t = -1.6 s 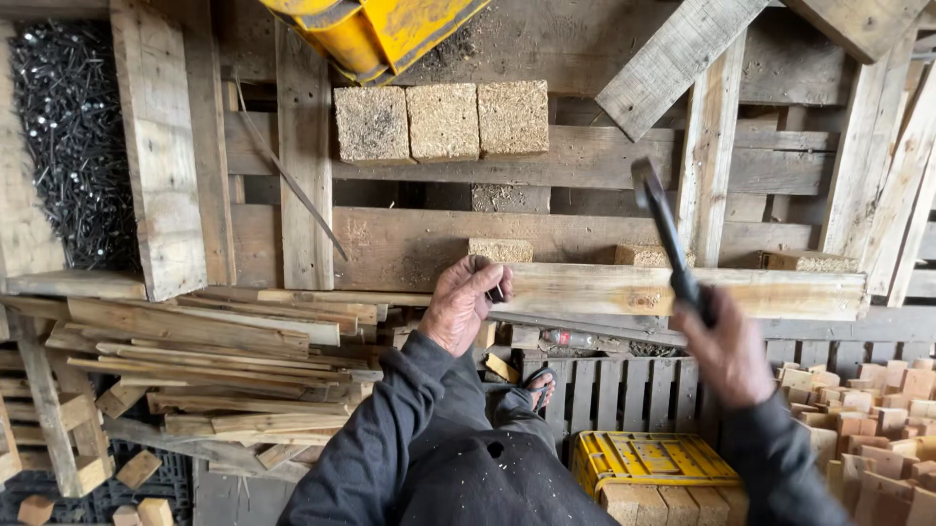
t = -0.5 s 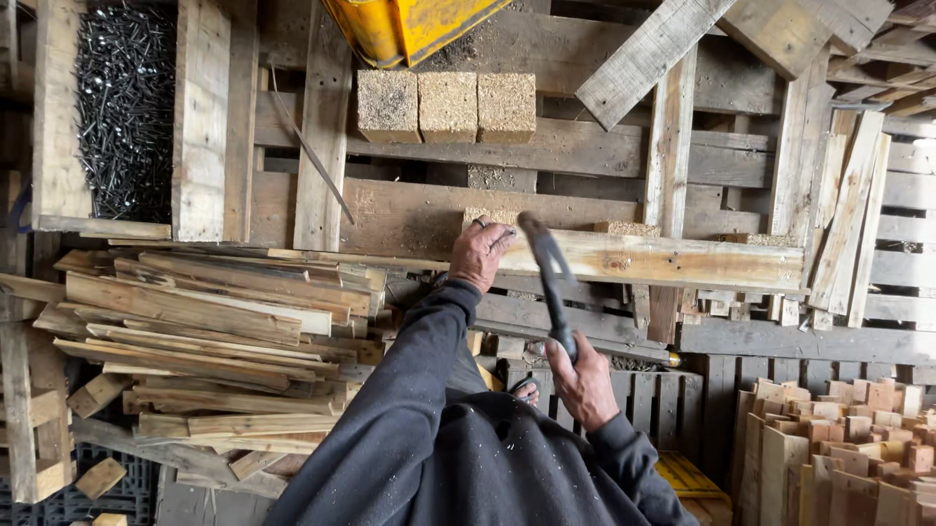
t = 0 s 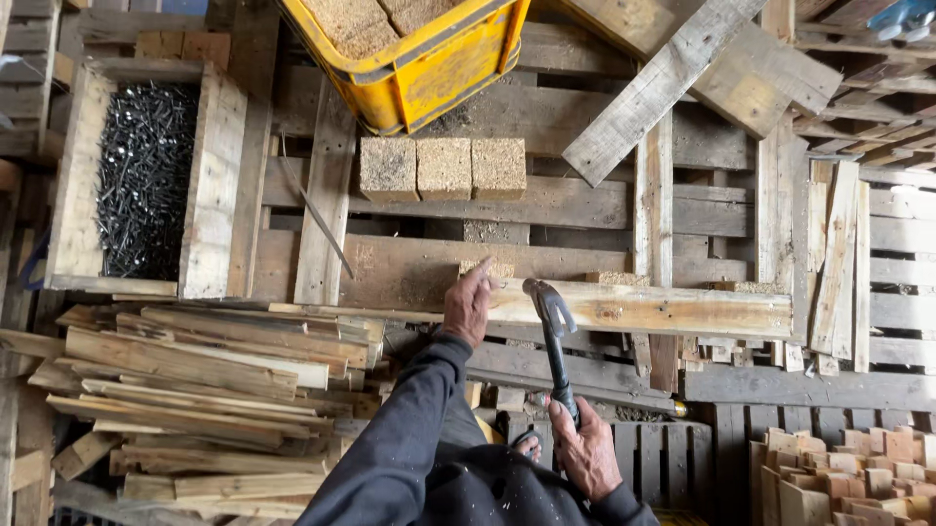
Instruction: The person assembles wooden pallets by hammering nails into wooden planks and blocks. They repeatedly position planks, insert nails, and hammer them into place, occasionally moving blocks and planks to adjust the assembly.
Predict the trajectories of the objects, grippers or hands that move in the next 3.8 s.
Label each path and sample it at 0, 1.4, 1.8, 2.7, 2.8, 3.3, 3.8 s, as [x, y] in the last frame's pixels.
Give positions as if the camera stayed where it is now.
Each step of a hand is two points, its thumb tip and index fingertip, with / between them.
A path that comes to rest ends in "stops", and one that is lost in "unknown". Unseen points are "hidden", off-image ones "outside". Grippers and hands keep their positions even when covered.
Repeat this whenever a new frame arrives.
claw hammer with black grip: [554, 351] [590, 322] [628, 373] [599, 355] [568, 362] [559, 359] [558, 345]
left hand: [487, 275]/[493, 250] [441, 273]/[436, 267] [444, 269]/[443, 267] [444, 288]/[434, 285] [456, 302]/[448, 300] [489, 305]/[490, 299] [492, 306]/[493, 296]
right hand: [554, 404]/[554, 417] [624, 382]/[622, 391] [614, 392]/[613, 392] [586, 407]/[584, 412] [573, 411]/[576, 414] [566, 414]/[571, 428] [571, 408]/[571, 415]

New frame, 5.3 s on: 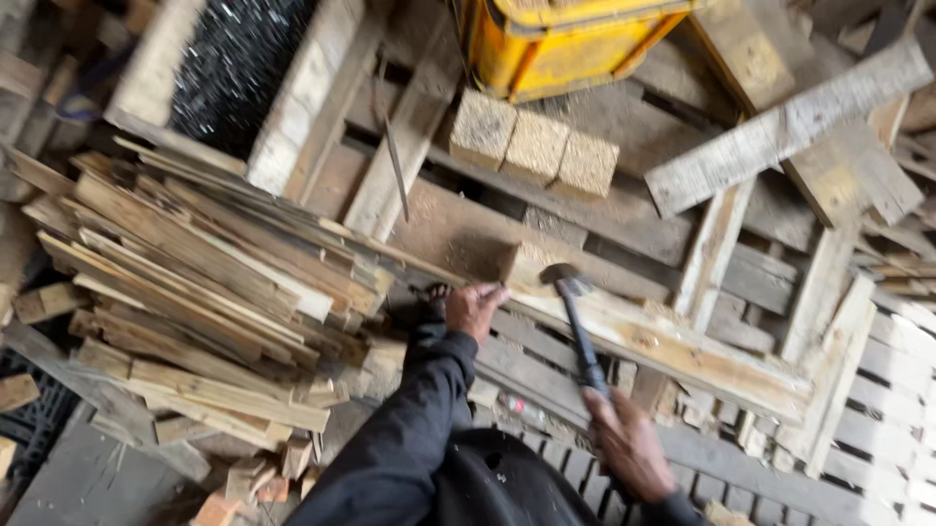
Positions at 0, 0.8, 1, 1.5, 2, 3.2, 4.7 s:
claw hammer with black grip: [579, 333] [578, 354] [552, 357] [640, 404] [596, 473] [554, 294] [592, 263]
pale plank with nailed-on blocks: [651, 339] [651, 339] [651, 339] [657, 344] [604, 343] outside hidden
left hand: [510, 280]/[503, 278] [492, 297]/[496, 284] [491, 299]/[495, 283] [594, 356]/[607, 292] [524, 360]/[523, 306] outside [517, 201]/[543, 126]
right hand: [594, 389]/[586, 388] [554, 384]/[562, 368] [545, 397]/[542, 394] [608, 430]/[591, 443] [562, 501]/[547, 504] [534, 327]/[552, 338] [571, 201]/[602, 137]

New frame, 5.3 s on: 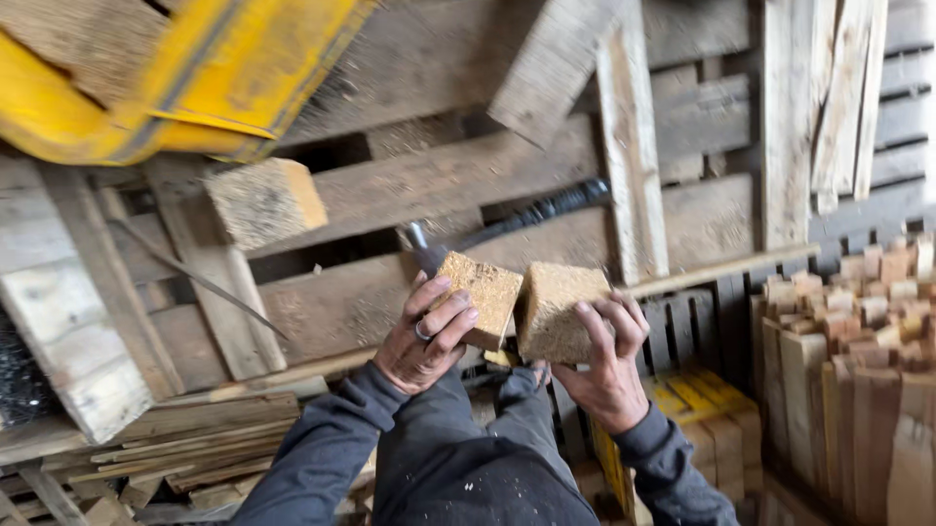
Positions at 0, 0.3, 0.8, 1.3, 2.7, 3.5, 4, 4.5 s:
chipboard block: [477, 300] [546, 304] [602, 266] [585, 259] [580, 276] [585, 270] [585, 280] [592, 256]
chipboard block with printed code: [563, 311] [634, 315] [705, 244] [704, 238] [739, 239] stops
left hand: [461, 337]/[473, 316] [536, 347]/[546, 288] [608, 314]/[589, 232] [633, 246]/[619, 218] [546, 267]/[537, 244] [564, 276]/[546, 230] [571, 297]/[550, 251] [566, 232]/[554, 226]
right hand: [555, 358]/[578, 307] [614, 351]/[675, 302] [739, 250]/[746, 238] [650, 260]/[738, 219] [585, 316]/[601, 293] [574, 315]/[572, 311] [617, 292]/[613, 288] [619, 246]/[615, 254]

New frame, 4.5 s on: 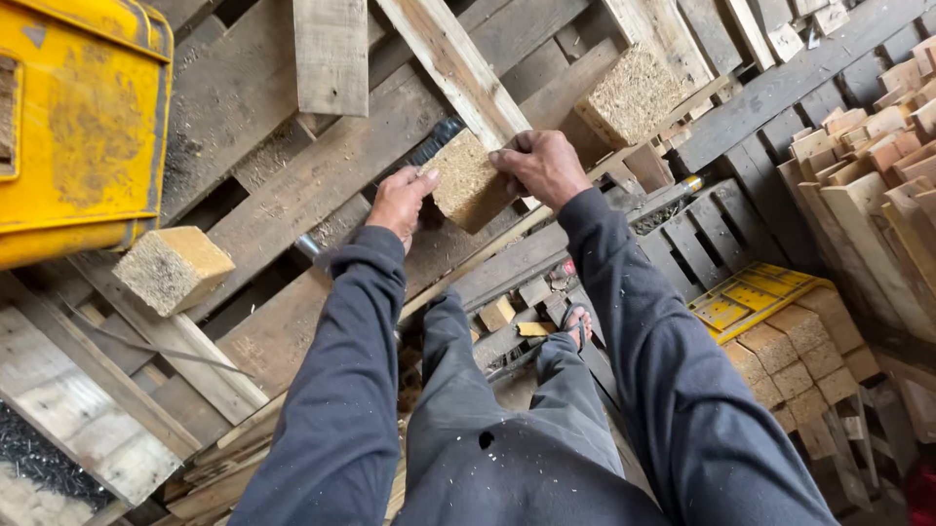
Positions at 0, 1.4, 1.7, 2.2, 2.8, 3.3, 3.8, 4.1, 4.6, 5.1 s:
weathered grey plank: [331, 47] [331, 47] [331, 47] [331, 47] [326, 8] [371, 153] [389, 226] [391, 287] [467, 241] [497, 217]
dark-stained chipboard block: [173, 270] [209, 257] [295, 296] [327, 311] [302, 336] stops
chipboard block with printed code: [629, 96] [629, 96] [629, 96] [629, 96] [629, 96] [629, 96] [629, 96] [629, 96] [629, 96] [697, 127]
left hand: [444, 168]/[442, 168] [156, 253]/[211, 247] [318, 338]/[272, 279] [347, 351]/[309, 280] [286, 324]/[242, 311] [284, 285]/[266, 262] [433, 259]/[357, 234] [398, 348]/[343, 276] [449, 304]/[417, 232] [537, 248]/[496, 166]
right hand: [491, 157]/[500, 167] [389, 250]/[386, 241] [415, 290]/[414, 283] [412, 313]/[411, 305] [353, 53]/[383, 37] [415, 272]/[414, 255] [438, 387]/[436, 377] [532, 207]/[531, 196] [625, 170]/[627, 167] [630, 157]/[696, 112]

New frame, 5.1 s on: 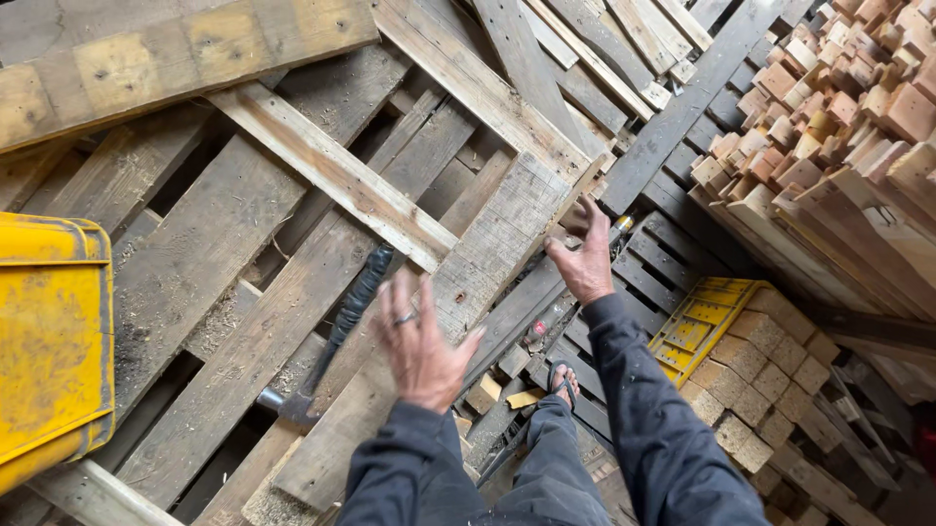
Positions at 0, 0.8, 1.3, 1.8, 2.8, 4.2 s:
weathered grey plank: [439, 314] [435, 306] [432, 323] [438, 315] [456, 291] [426, 327]
chipboard block with printed code: [582, 197] [539, 212] [554, 224] [543, 209] [542, 231] hidden
left hand: [483, 331]/[425, 273] [478, 293]/[465, 227] [476, 255]/[455, 204] [494, 291]/[468, 229] [532, 250]/[504, 195] [549, 228]/[504, 176]
right hand: [537, 233]/[578, 186] [514, 236]/[564, 175] [519, 234]/[571, 171] [514, 237]/[565, 173] [516, 250]/[560, 186] [561, 254]/[598, 203]

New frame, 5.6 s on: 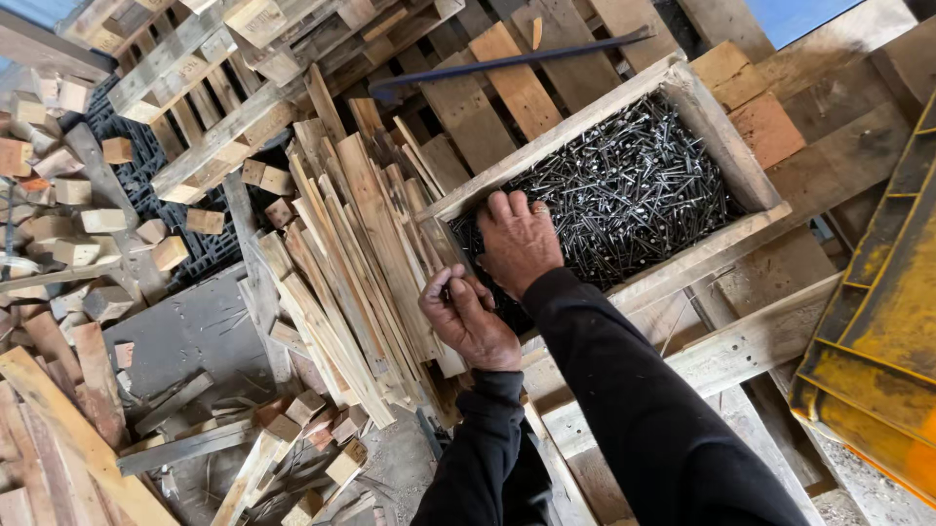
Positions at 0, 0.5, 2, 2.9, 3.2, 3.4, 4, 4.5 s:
handful of nails: hidden [474, 281] [512, 279] outside outside outside outside outside
left hand: [455, 284]/[454, 272] [460, 276]/[456, 262] [484, 232]/[504, 238] [758, 514]/[753, 515] outside outside outside outside
right hand: [486, 259]/[488, 217] [481, 258]/[486, 248] [559, 253]/[567, 250] outside/[758, 515] outside outside outside outside

